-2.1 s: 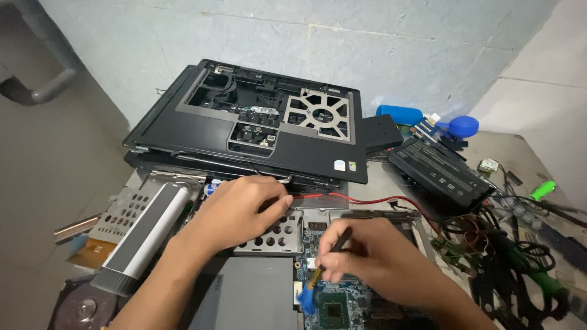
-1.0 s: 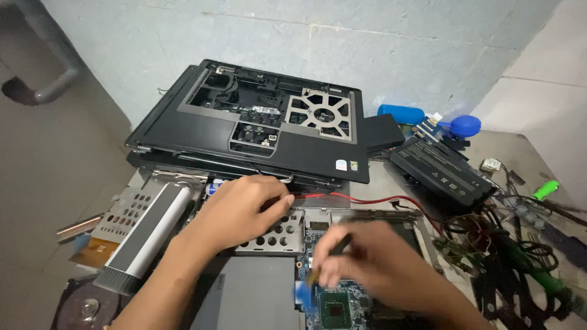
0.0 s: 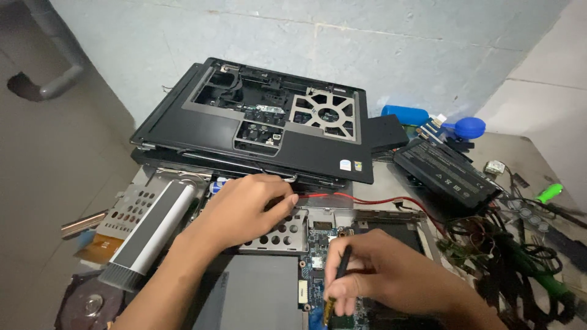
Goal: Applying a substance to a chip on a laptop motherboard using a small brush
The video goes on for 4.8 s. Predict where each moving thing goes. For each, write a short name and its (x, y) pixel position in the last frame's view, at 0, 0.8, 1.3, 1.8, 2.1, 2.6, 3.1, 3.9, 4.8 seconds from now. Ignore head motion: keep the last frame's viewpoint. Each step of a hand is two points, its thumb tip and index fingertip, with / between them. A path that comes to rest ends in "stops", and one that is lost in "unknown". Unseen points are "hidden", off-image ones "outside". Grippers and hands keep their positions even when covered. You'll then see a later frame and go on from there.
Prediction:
small brush with blue bristles, gold ferrule and black handle: (333, 296) (322, 273) (322, 277) (334, 289) (331, 290) (326, 289) (331, 264) (350, 233) (349, 232)
right hand: (324, 283)/(330, 287) (327, 266)/(323, 270) (327, 276)/(328, 277) (336, 297)/(368, 290) (326, 299)/(362, 281) (314, 295)/(347, 293) (332, 260)/(342, 262) (349, 220)/(360, 227) (343, 212)/(361, 237)

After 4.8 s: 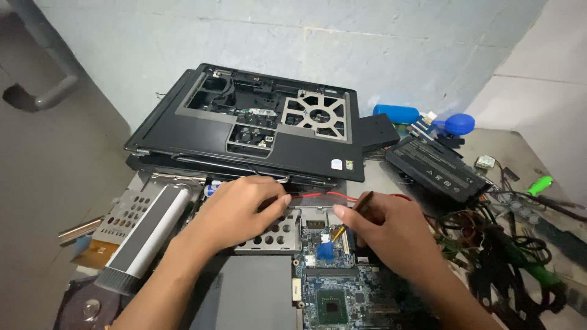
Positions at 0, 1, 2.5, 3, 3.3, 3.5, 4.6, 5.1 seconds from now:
small brush with blue bristles, gold ferrule and black handle: (343, 228) (338, 231) (341, 231) (347, 234) (345, 226) (346, 229) (349, 251) (351, 222)
right hand: (337, 209)/(355, 233) (336, 221)/(348, 237) (339, 226)/(348, 224) (343, 215)/(362, 236) (352, 226)/(356, 223) (350, 227)/(352, 227) (346, 236)/(375, 255) (356, 227)/(362, 220)

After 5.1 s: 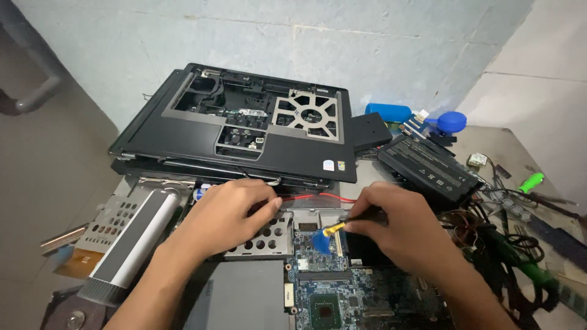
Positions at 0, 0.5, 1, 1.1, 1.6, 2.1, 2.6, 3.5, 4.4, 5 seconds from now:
small brush with blue bristles, gold ferrule and black handle: (343, 225) (347, 233) (341, 257) (341, 251) (335, 230) (339, 236) (342, 262) (344, 231) (344, 235) (345, 240)
right hand: (348, 229)/(354, 222) (351, 241)/(360, 240) (339, 248)/(365, 267) (344, 251)/(356, 256) (340, 233)/(349, 229) (343, 246)/(358, 244) (345, 260)/(374, 272) (349, 242)/(363, 235) (349, 239)/(357, 232) (352, 250)/(362, 245)

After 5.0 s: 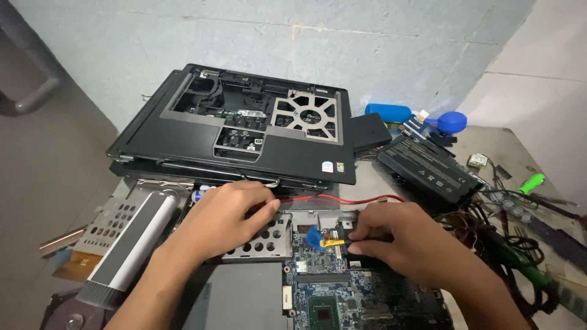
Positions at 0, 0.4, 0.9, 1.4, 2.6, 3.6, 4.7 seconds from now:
small brush with blue bristles, gold ferrule and black handle: (344, 242) (339, 256) (341, 227) (345, 259) (344, 263) (330, 240) (326, 246)
right hand: (352, 252)/(361, 247) (346, 251)/(369, 270) (351, 231)/(360, 227) (350, 261)/(367, 266) (352, 262)/(362, 270) (339, 252)/(350, 252) (336, 256)/(352, 254)

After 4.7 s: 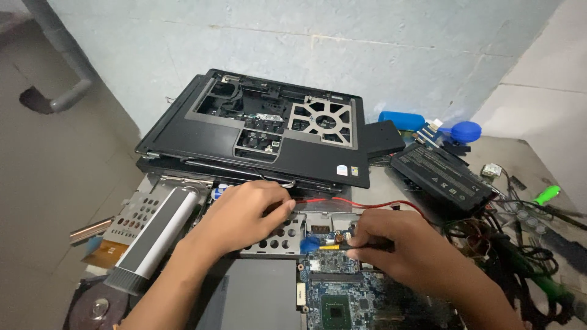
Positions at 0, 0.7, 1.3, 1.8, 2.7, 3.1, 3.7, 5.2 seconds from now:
small brush with blue bristles, gold ferrule and black handle: (339, 247) (340, 252) (345, 227) (341, 222) (343, 248) (347, 266) (342, 230) (344, 262)
left hand: (289, 203)/(274, 216) (287, 203)/(277, 215) (288, 202)/(281, 215) (289, 195)/(282, 205) (285, 200)/(275, 211) (287, 201)/(274, 214) (287, 202)/(271, 216) (285, 202)/(275, 213)
right hand: (349, 257)/(365, 256) (350, 250)/(367, 261) (353, 231)/(363, 230) (349, 232)/(353, 226) (350, 257)/(362, 256) (353, 260)/(370, 276) (351, 239)/(365, 241) (352, 267)/(361, 271)

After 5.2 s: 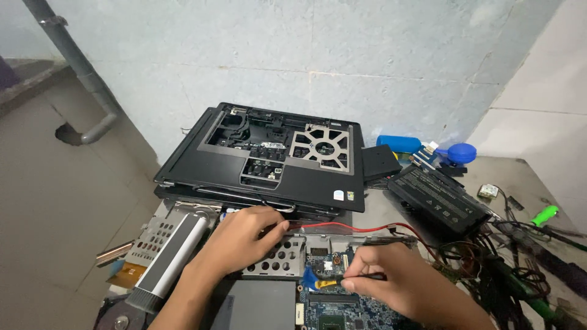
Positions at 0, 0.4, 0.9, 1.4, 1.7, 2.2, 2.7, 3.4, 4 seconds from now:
small brush with blue bristles, gold ferrule and black handle: (337, 281) (337, 282) (334, 283) (336, 273) (336, 271) (336, 264) (341, 245) (342, 259) (338, 258)
right hand: (344, 286)/(353, 290) (342, 283)/(356, 295) (340, 276)/(374, 284) (342, 269)/(365, 278) (344, 272)/(354, 272) (343, 267)/(358, 267) (344, 255)/(358, 259) (355, 259)/(369, 268) (351, 257)/(343, 255)

